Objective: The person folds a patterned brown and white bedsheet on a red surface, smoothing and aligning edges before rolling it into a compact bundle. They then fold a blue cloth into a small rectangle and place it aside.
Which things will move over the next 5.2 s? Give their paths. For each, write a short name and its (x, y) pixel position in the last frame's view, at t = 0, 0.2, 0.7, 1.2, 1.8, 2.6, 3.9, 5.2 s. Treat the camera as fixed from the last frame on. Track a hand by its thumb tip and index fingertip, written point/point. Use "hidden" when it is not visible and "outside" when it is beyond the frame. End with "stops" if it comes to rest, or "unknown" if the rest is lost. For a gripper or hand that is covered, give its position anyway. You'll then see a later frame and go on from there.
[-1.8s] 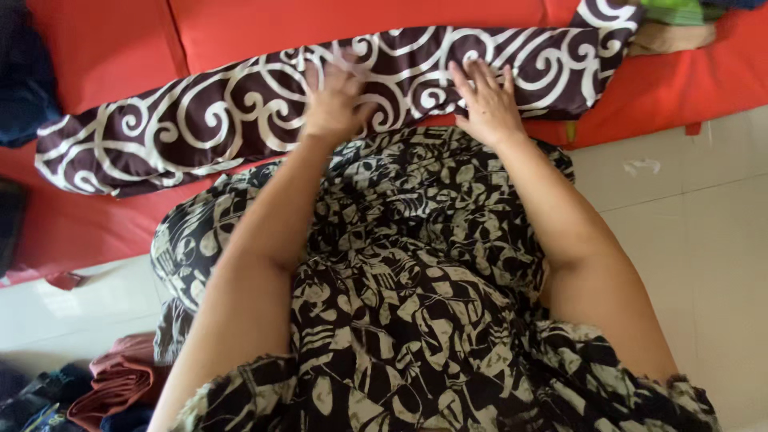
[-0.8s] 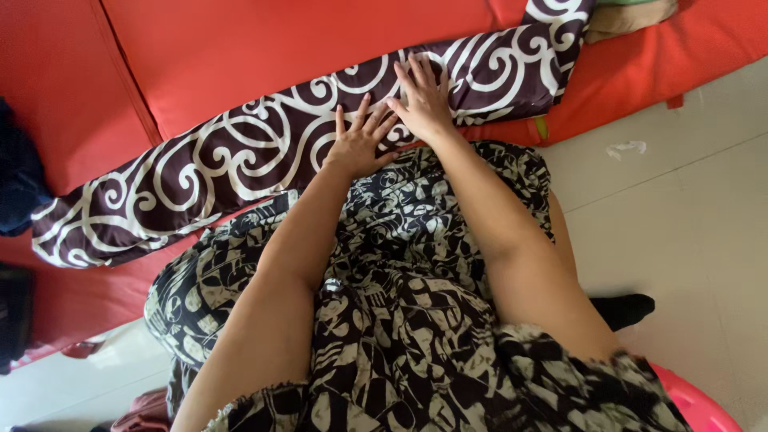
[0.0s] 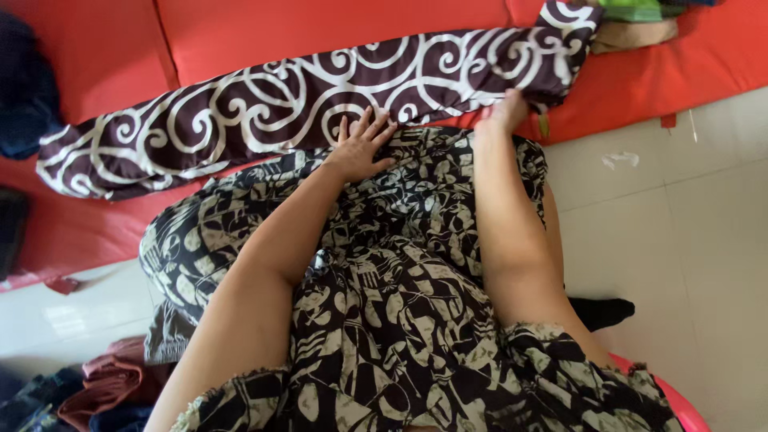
brown and white swirl-patterned bedsheet: (322, 101) (322, 102) (247, 117) (246, 116) (280, 109) (282, 104) stops
left hand: (393, 163)/(394, 123) (373, 149)/(365, 115) (176, 121)/(169, 116) (177, 123)/(171, 118) (217, 107)/(210, 116) (232, 126)/(227, 133) (240, 137)/(233, 137) (233, 133)/(221, 131)
right hand: (513, 85)/(511, 85) (508, 53)/(523, 38) (253, 169)/(226, 148) (361, 122)/(316, 99) (332, 121)/(312, 84) (299, 96)/(301, 68) (312, 101)/(305, 70) (310, 102)/(302, 70)

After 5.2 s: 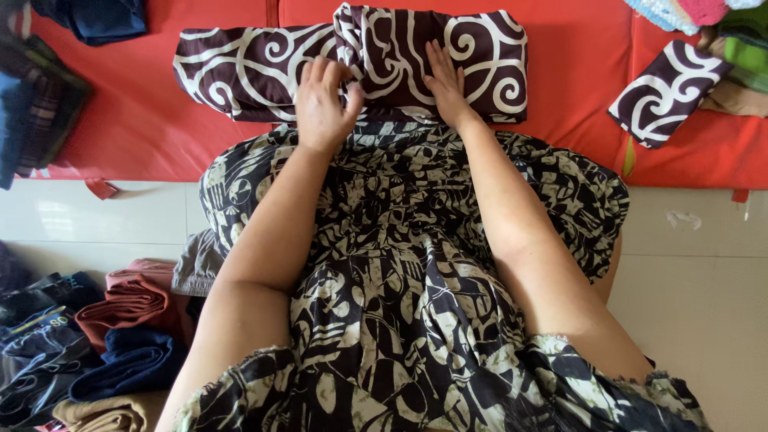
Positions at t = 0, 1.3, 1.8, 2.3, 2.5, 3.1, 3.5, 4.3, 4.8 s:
brown and white swirl-patterned bedsheet: (374, 67) (374, 60) (374, 71) (375, 76) (377, 77) (380, 83) (374, 76) (416, 86) (419, 89)
left hand: (357, 87)/(345, 81) outside (357, 47)/(346, 48) (334, 51)/(330, 55) (331, 50)/(323, 46) (381, 70)/(357, 28) (359, 66)/(325, 46) (372, 80)/(361, 54) (350, 97)/(318, 59)
right hand: (426, 76)/(429, 41) (410, 82)/(426, 44) (449, 52)/(454, 29) (506, 40)/(516, 32) (504, 46)/(519, 36) (465, 76)/(496, 44) (500, 83)/(543, 67) (387, 131)/(414, 66) (451, 74)/(442, 69)

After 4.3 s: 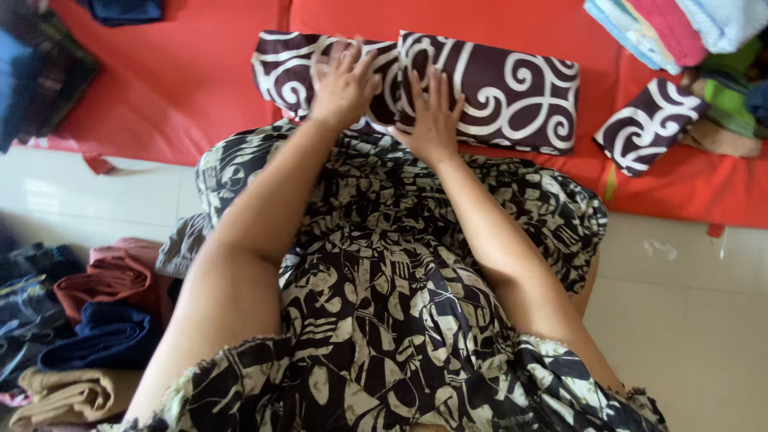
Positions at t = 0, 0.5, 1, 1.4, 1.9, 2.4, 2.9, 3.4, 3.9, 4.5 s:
brown and white swirl-patterned bedsheet: (418, 91) (420, 94) (411, 83) (393, 91) (376, 83) (371, 92) (372, 99) (370, 90) (437, 83) (441, 84)
left hand: (375, 81)/(366, 55) (352, 95)/(323, 56) (345, 55)/(363, 60) (293, 65)/(297, 57) (259, 64)/(254, 50) (350, 79)/(327, 45) (305, 55)/(270, 31) (405, 106)/(388, 67) (377, 119)/(402, 78) (328, 28)/(339, 10)
right hand: (386, 133)/(417, 71) (452, 82)/(444, 77) (413, 31)/(410, 29) (299, 124)/(302, 80) (410, 116)/(420, 88) (382, 90)/(400, 54) (457, 90)/(491, 58) (485, 105)/(520, 89) (580, 93)/(578, 74) (582, 80)/(581, 85)

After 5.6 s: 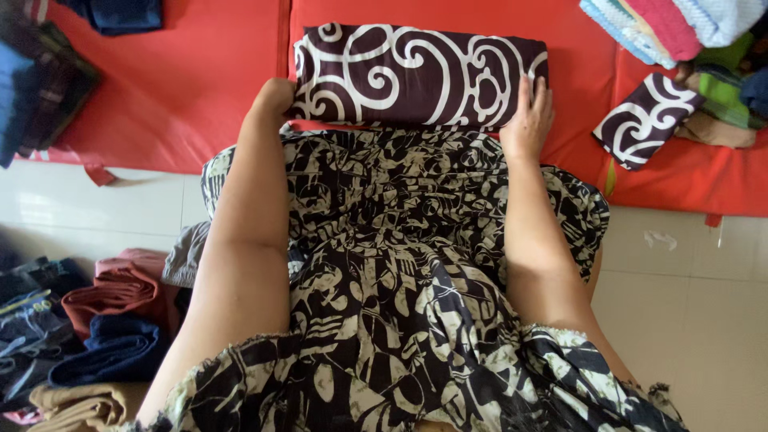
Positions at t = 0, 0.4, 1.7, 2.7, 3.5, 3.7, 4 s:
brown and white swirl-patterned bedsheet: (420, 77) (417, 74) (415, 72) (424, 82) (434, 71) (410, 63) (368, 57)
left hand: (294, 93)/(300, 98) (290, 80)/(295, 80) (362, 49)/(338, 11) (367, 51)/(348, 14) (470, 39)/(457, 9) (424, 42)/(431, 24) (303, 28)/(340, 33)
right hand: (510, 121)/(520, 75) (537, 115)/(535, 76) (502, 55)/(537, 26) (489, 60)/(523, 27) (566, 88)/(571, 74) (504, 57)/(515, 34) (336, 102)/(337, 61)

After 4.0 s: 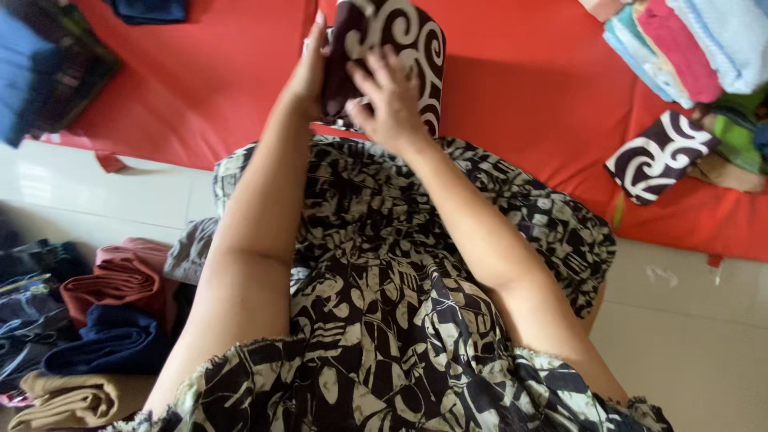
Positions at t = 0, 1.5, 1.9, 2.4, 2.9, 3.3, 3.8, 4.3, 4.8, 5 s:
brown and white swirl-patterned bedsheet: (386, 66) (372, 60) (408, 91) (412, 97) (414, 99) (410, 101) (416, 89) (415, 91) (405, 80) (406, 84)
left hand: (326, 33)/(360, 41) (313, 58)/(303, 35) (406, 97)/(406, 73) (424, 115)/(408, 66) (426, 122)/(408, 68) (418, 122)/(409, 78) (422, 86)/(432, 61) (419, 101)/(421, 72) stops
right hand: (351, 106)/(356, 66) (390, 95)/(391, 75) (399, 118)/(409, 130) (384, 61)/(388, 38) (397, 69)/(400, 38) (411, 144)/(419, 107) (370, 158)/(377, 114) (427, 117)/(424, 99) (399, 50)/(409, 32) (394, 26)/(412, 9)

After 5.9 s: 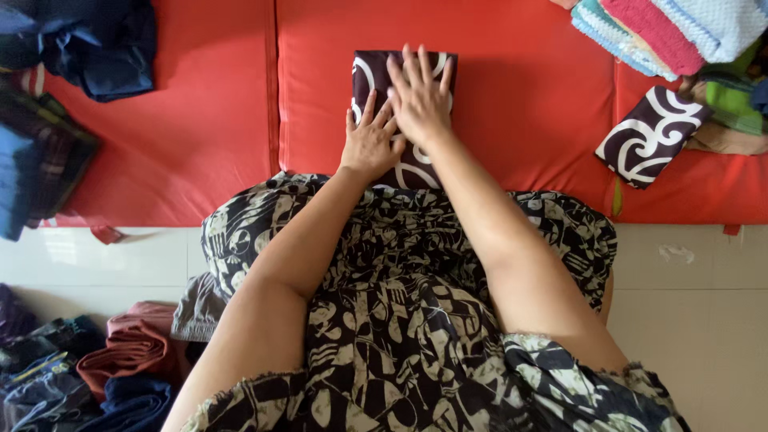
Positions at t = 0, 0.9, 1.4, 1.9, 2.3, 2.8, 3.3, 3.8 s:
brown and white swirl-patterned bedsheet: (402, 119) (399, 122) (392, 129) (392, 131) (401, 137) (400, 134) (374, 94) outside
left hand: (402, 138)/(401, 106) (392, 88)/(385, 54) (398, 144)/(394, 112) (393, 144)/(380, 109) (367, 140)/(340, 132) (369, 142)/(344, 145) (334, 105)/(318, 106) outside
right hand: (393, 83)/(400, 51) (397, 130)/(401, 98) (395, 164)/(401, 131) (397, 126)/(406, 94) (429, 148)/(452, 125) (425, 146)/(436, 148) (395, 141)/(408, 109) outside

